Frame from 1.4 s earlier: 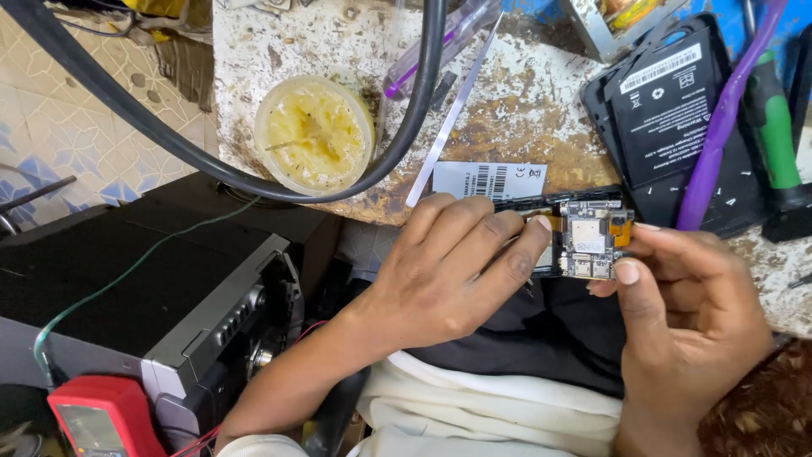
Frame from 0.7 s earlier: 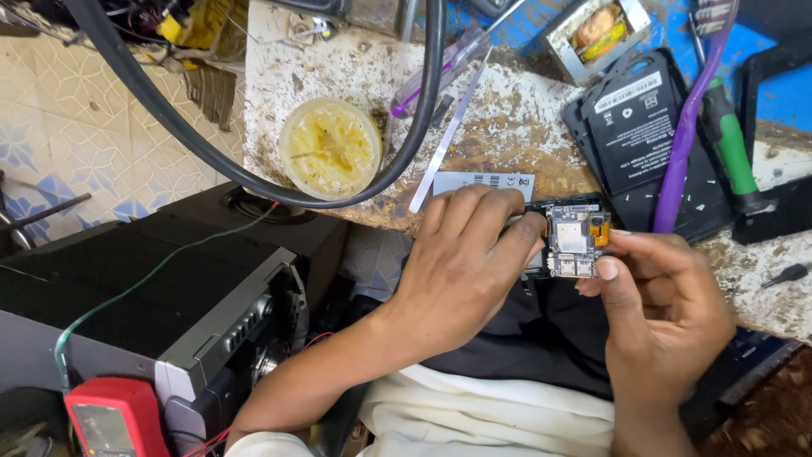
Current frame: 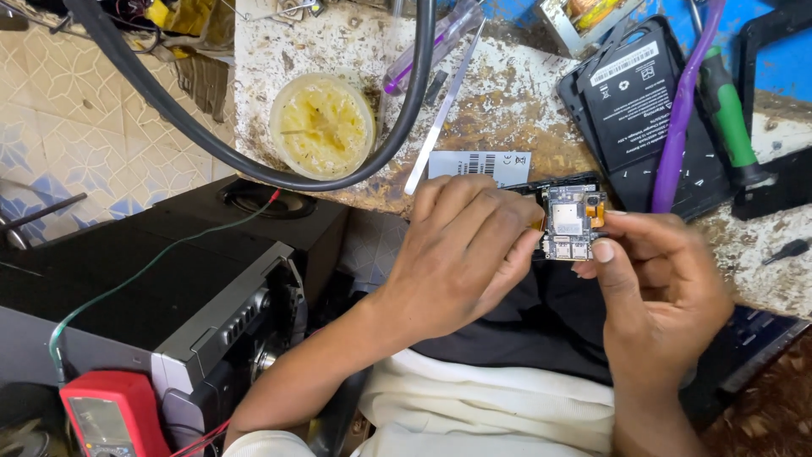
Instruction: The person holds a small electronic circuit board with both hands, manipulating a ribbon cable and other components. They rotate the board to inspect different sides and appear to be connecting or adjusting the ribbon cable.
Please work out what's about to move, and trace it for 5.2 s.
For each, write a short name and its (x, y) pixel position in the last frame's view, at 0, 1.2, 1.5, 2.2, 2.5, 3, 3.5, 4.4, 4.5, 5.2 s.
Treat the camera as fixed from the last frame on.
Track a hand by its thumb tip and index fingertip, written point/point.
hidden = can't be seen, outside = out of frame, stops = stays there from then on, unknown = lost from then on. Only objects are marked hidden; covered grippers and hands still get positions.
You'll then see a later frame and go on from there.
small circuit board with orange ribbon cables: (571, 223) (562, 227) (564, 224) (566, 222) (567, 221) (567, 221) (566, 223) (578, 221) (577, 220) (588, 234)
left hand: (536, 228)/(532, 216) (511, 214)/(523, 210) (511, 208)/(518, 212) (527, 196)/(538, 186) (533, 199)/(541, 186) (537, 194)/(541, 190) (520, 197)/(535, 187) (534, 221)/(530, 208) (533, 220)/(531, 205) (531, 237)/(542, 244)
right hand: (603, 236)/(616, 220) (596, 243)/(606, 221) (600, 237)/(608, 215) (599, 234)/(607, 214) (598, 234)/(604, 215) (596, 236)/(603, 213) (597, 234)/(604, 211) (615, 231)/(625, 213) (615, 230)/(626, 212) (628, 244)/(627, 222)

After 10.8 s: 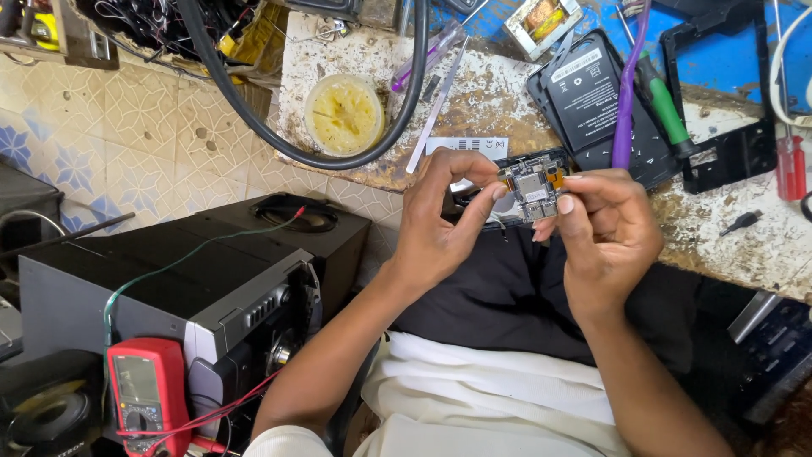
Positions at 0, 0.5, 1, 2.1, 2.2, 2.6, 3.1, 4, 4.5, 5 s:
small circuit board with orange ribbon cables: (533, 188) (532, 189) (533, 189) (531, 188) (530, 188) (532, 189) (530, 190) (471, 179) (449, 169) (446, 178)
opened black phone chassis: (504, 199) (504, 199) (504, 199) (504, 199) (504, 199) (504, 199) (504, 199) (476, 187) (478, 177) (476, 144)
left hand: (498, 188)/(490, 172) (498, 188)/(489, 172) (500, 187)/(490, 171) (499, 186)/(489, 171) (498, 186)/(490, 171) (499, 186)/(496, 153) (489, 186)/(490, 164) (444, 196)/(437, 181) (436, 200)/(433, 193) (415, 195)/(417, 195)
right hand: (567, 193)/(572, 189) (567, 193)/(572, 189) (567, 194)/(572, 190) (565, 196)/(571, 190) (565, 196)/(571, 190) (564, 196)/(567, 189) (567, 209)/(574, 182) (515, 195)/(506, 177) (500, 222)/(497, 187) (468, 208)/(460, 208)

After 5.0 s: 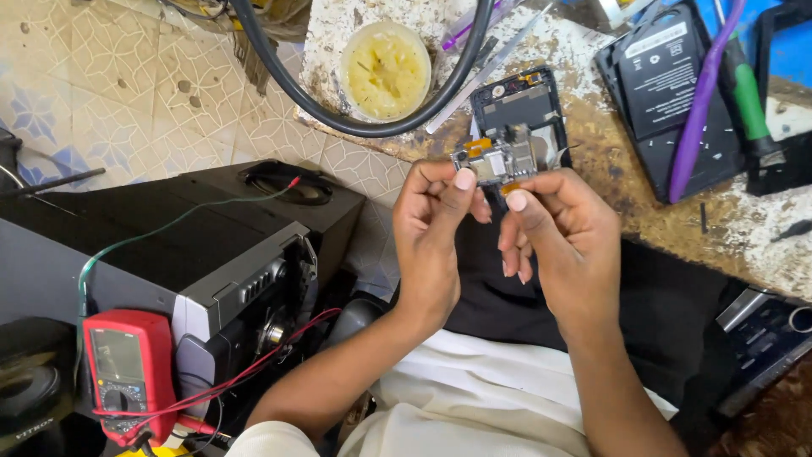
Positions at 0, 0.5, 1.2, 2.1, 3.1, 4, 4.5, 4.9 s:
small circuit board with orange ribbon cables: (500, 160) (498, 152) (507, 149) (512, 149) (517, 158) stops
left hand: (465, 177)/(464, 176) (488, 182)/(460, 204) (484, 167)/(471, 186) (484, 171)/(461, 193) (493, 183)/(484, 185) stops
right hand: (521, 196)/(509, 195) (527, 178)/(523, 186) (513, 190)/(518, 214) (514, 188)/(517, 214) (517, 187)/(521, 216) stops

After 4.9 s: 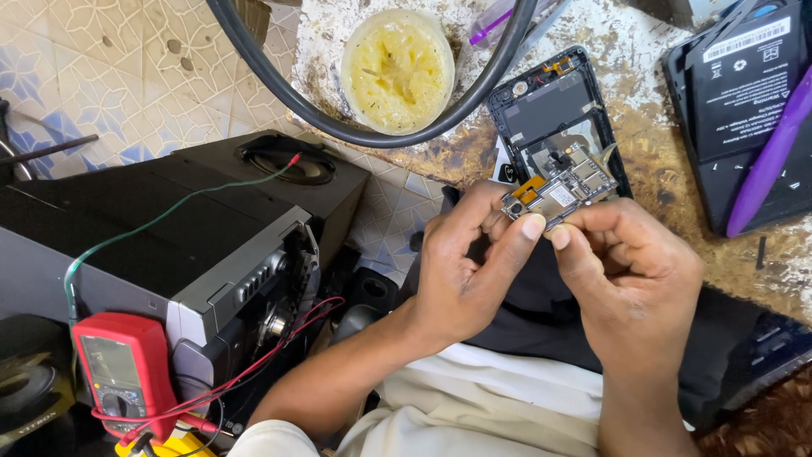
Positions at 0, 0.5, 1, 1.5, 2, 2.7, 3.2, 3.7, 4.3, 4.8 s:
left hand: (530, 224)/(519, 225) (530, 219)/(496, 244) (534, 224)/(504, 239) (536, 229)/(515, 233) (537, 227)/(513, 236) (536, 226)/(505, 245) (540, 229)/(513, 241) (537, 227)/(502, 244) (537, 226)/(504, 245) (536, 222)/(514, 241)

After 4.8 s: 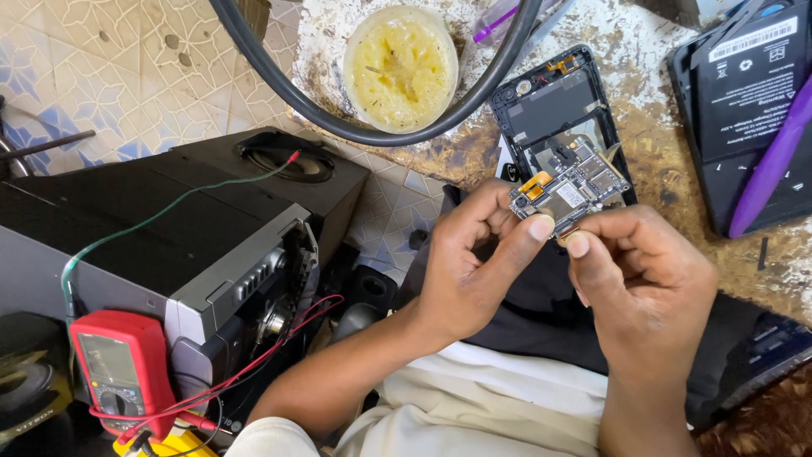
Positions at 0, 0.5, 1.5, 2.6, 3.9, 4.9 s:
left hand: (541, 222)/(518, 241) (543, 228)/(508, 245) (547, 233)/(511, 246) (543, 230)/(501, 257) (545, 232)/(513, 244) (544, 217)/(506, 240)
right hand: (574, 230)/(575, 254) (568, 231)/(571, 252) (569, 229)/(572, 252) (567, 231)/(572, 251) (571, 231)/(571, 248) (579, 239)/(578, 221)

